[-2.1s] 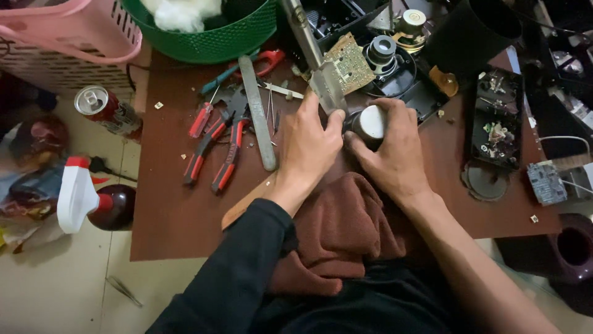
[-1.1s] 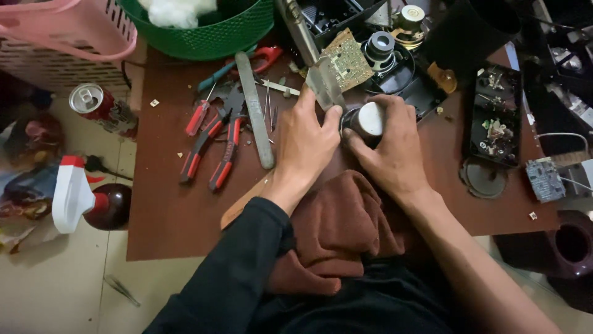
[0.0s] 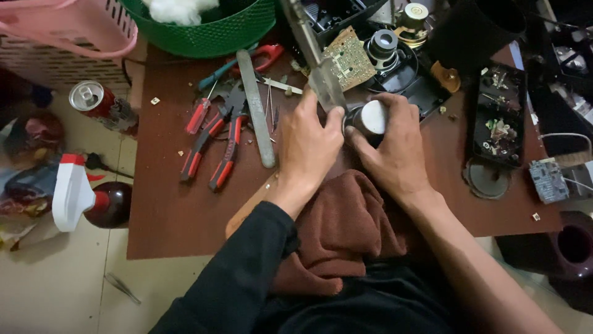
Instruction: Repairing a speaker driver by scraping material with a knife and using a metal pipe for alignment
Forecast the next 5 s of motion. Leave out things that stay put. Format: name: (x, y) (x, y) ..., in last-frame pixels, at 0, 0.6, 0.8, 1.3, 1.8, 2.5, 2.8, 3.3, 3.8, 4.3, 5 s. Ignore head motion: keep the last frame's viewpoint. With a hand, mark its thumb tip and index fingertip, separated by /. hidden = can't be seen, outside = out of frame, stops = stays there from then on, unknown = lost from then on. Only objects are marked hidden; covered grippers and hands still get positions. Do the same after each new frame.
metal blade tool with pipe handle: (313, 53) (288, 54) (285, 54) (298, 53) (314, 47) (311, 44) (317, 44) (258, 52) (271, 47) (274, 75) (284, 77)
speaker driver with silver magnet: (369, 121) (369, 120) (371, 119) (367, 123) (367, 124) (365, 124) (369, 124) (386, 126) (385, 128) (372, 127) (368, 131)
wooden-handled knife: (263, 192) (263, 192) (263, 192) (263, 192) (263, 192) (263, 192) (263, 192) (263, 192) (263, 192) (263, 192) (263, 178)
left hand: (339, 113)/(334, 98) (335, 99)/(323, 98) (336, 95)/(324, 99) (340, 103)/(328, 102) (334, 98)/(334, 90) (341, 102)/(330, 92) (344, 99)/(334, 89) (325, 82)/(312, 94) (334, 86)/(314, 90) (346, 100)/(331, 98) (338, 118)/(324, 104)
right hand: (348, 133)/(376, 99) (358, 129)/(383, 92) (362, 125)/(386, 92) (353, 134)/(377, 96) (350, 137)/(371, 97) (350, 137)/(371, 98) (352, 136)/(375, 98) (375, 136)/(403, 102) (376, 132)/(397, 105) (361, 134)/(389, 102) (354, 139)/(379, 105)

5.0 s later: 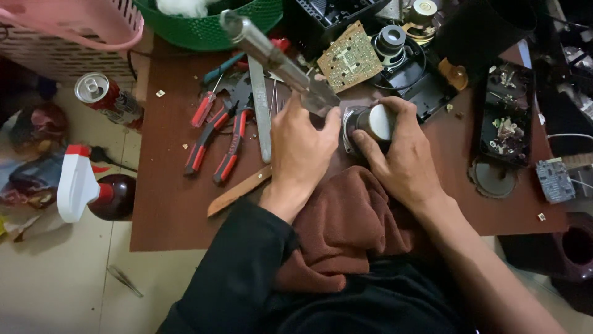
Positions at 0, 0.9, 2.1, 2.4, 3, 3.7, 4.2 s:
metal blade tool with pipe handle: (286, 70) (278, 96) (276, 105) (275, 104) (278, 105) (279, 91) (280, 106)
wooden-handled knife: (263, 173) (260, 181) (260, 181) (260, 181) (271, 186) stops
left hand: (341, 113)/(327, 98) (329, 110)/(320, 111) (327, 114)/(322, 125) (326, 104)/(324, 115) (332, 112)/(323, 111) (330, 104)/(329, 114) (328, 114)/(326, 110)
right hand: (356, 134)/(383, 100) (353, 140)/(379, 105) (350, 142)/(381, 106) (349, 141)/(378, 104) (353, 142)/(381, 105) (352, 142)/(378, 106) (354, 148)/(375, 108)

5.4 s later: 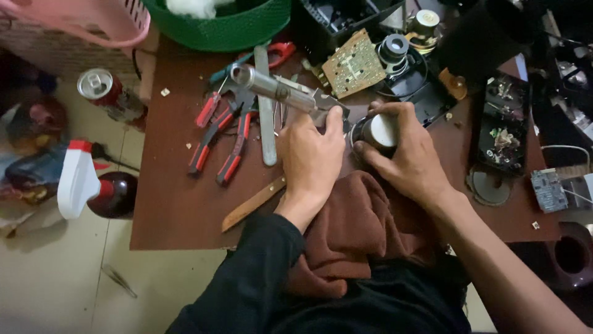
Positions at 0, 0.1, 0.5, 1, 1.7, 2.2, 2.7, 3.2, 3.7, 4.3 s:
metal blade tool with pipe handle: (293, 97) (292, 107) (296, 92) (294, 90) (281, 90) (273, 67) (277, 75) stops
speaker driver with silver magnet: (377, 134) (379, 132) (378, 132) (379, 132) (379, 132) (404, 129) (404, 128) (403, 135) (399, 138) (387, 137)
brown cloth: (347, 232) (347, 232) (347, 232) (347, 232) (347, 232) (347, 232) (347, 232) (347, 232) (359, 195) (340, 197)
wooden-handled knife: (279, 183) (279, 183) (279, 183) (279, 183) (279, 183) (290, 173) (287, 172) (270, 194) (249, 221) (249, 221)
left hand: (337, 113)/(331, 117) (340, 116)/(331, 117) (340, 112)/(332, 114) (339, 113)/(330, 125) (342, 103)/(331, 123) (320, 90)/(304, 115) (318, 85)/(278, 106) (319, 134)/(318, 122) (355, 141)/(355, 129) (337, 146)/(323, 138)
right hand: (359, 149)/(380, 111) (358, 146)/(380, 111) (360, 144)/(381, 110) (360, 144)/(381, 109) (358, 146)/(384, 110) (377, 139)/(419, 112) (371, 140)/(421, 111) (369, 142)/(415, 96) (370, 145)/(410, 106) (367, 145)/(396, 111)

